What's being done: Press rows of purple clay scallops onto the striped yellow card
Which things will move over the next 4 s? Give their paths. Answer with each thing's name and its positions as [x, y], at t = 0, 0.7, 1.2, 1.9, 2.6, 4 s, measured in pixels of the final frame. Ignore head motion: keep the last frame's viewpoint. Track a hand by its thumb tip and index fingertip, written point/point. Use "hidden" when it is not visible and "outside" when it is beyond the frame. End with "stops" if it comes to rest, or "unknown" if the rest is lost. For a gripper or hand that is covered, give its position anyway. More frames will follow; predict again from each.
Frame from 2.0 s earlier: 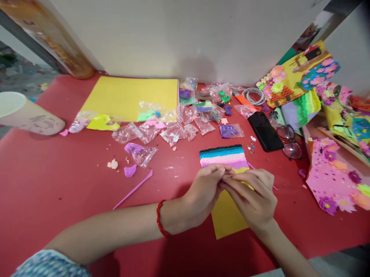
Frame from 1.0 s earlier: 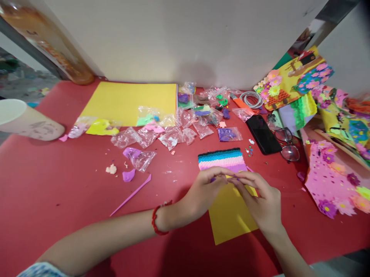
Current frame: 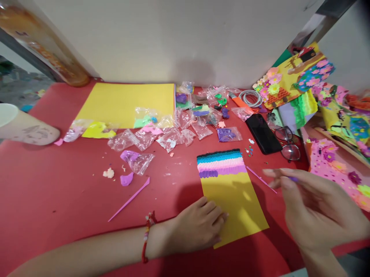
purple clay lump: [209, 175] [213, 161] [221, 172] [218, 190] hidden hidden
small purple clay piece: [294, 179] hidden hidden hidden hidden [238, 180]
left hand: [222, 239]/[228, 215] [202, 140]/[218, 145] [203, 143]/[225, 150] [231, 179]/[231, 176] [240, 176]/[239, 176] [235, 181]/[232, 184]
right hand: [276, 183]/[277, 169] [211, 195]/[199, 174] [212, 217]/[194, 202] [230, 208]/[217, 212] [231, 183]/[232, 186] [242, 179]/[234, 184]

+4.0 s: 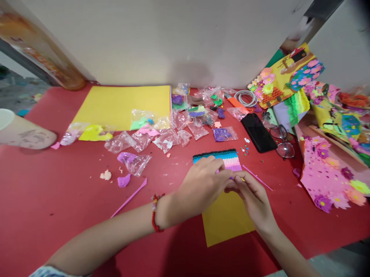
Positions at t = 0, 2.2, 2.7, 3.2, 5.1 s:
purple clay lump: hidden hidden [212, 167] [212, 158] hidden
left hand: [229, 179]/[227, 182] [207, 227]/[212, 219] [203, 148]/[217, 155] [196, 138]/[212, 142] unknown

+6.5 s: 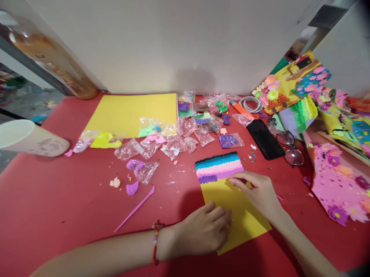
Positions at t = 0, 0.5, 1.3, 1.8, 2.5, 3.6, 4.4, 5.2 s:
left hand: [229, 233]/[229, 224] [226, 226]/[229, 221] [225, 226]/[227, 223] [225, 225]/[227, 222] [225, 225]/[228, 222] [225, 225]/[228, 222] [221, 198]/[220, 196] [227, 206]/[220, 210]
right hand: [232, 178]/[229, 181] [225, 177]/[221, 179] [222, 177]/[219, 178] [223, 176]/[217, 175] [225, 177]/[217, 174] [232, 188]/[218, 180] [221, 208]/[216, 199] [238, 200]/[235, 202]

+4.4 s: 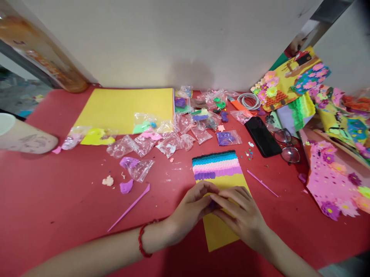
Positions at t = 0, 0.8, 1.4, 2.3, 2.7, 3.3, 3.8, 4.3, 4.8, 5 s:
purple clay lump: [213, 205] hidden hidden hidden hidden hidden hidden [195, 195] hidden hidden
left hand: [218, 196]/[217, 194] [224, 205]/[217, 208] [216, 201]/[217, 204] [220, 209]/[214, 206] [227, 199]/[219, 201] [225, 192]/[221, 196] [202, 186]/[202, 185] [204, 190]/[206, 170] [208, 175]/[204, 174] [209, 186]/[209, 198]
right hand: [217, 206]/[212, 197] [235, 199]/[232, 201] [230, 187]/[225, 187] [223, 209]/[216, 208] [228, 200]/[223, 199] [241, 200]/[233, 199] [234, 196]/[231, 198] [234, 189]/[228, 189] [234, 183]/[229, 184] [233, 184]/[228, 186]

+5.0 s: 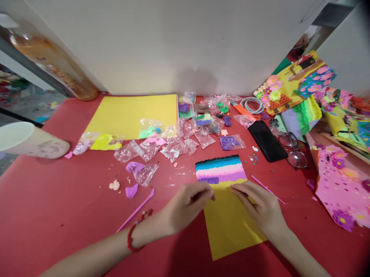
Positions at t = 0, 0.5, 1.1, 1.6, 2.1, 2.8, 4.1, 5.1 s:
left hand: [212, 193]/[212, 205] [215, 221]/[224, 210] [217, 219]/[225, 210] [216, 219]/[225, 210] [216, 220]/[224, 210] [216, 219]/[224, 209] [217, 220]/[225, 208] [215, 202]/[229, 202]
right hand: [237, 190]/[232, 192] [233, 181]/[228, 183] [227, 178]/[224, 181] [224, 179]/[225, 182] [225, 177]/[221, 179] [224, 178]/[221, 179] [231, 188]/[219, 182] [218, 215]/[210, 210]

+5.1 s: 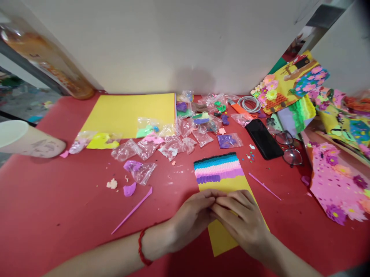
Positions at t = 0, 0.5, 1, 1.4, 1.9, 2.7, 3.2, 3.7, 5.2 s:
purple clay lump: hidden hidden [207, 195] [207, 198] [207, 202] [212, 202] [215, 207] [212, 209] hidden
left hand: [213, 198]/[227, 199] [225, 210]/[219, 222] [216, 197]/[220, 194] [219, 201]/[229, 196] [210, 211]/[217, 203] [222, 207]/[230, 205] [221, 214]/[221, 217] [222, 222]/[228, 217] [212, 209]/[219, 207]
right hand: [216, 211]/[208, 207] [221, 212]/[217, 210] [245, 194]/[236, 191] [220, 199]/[216, 199] [241, 187]/[237, 188] [223, 206]/[215, 203] [235, 201]/[227, 200] [226, 211]/[218, 209] [225, 205]/[220, 205]

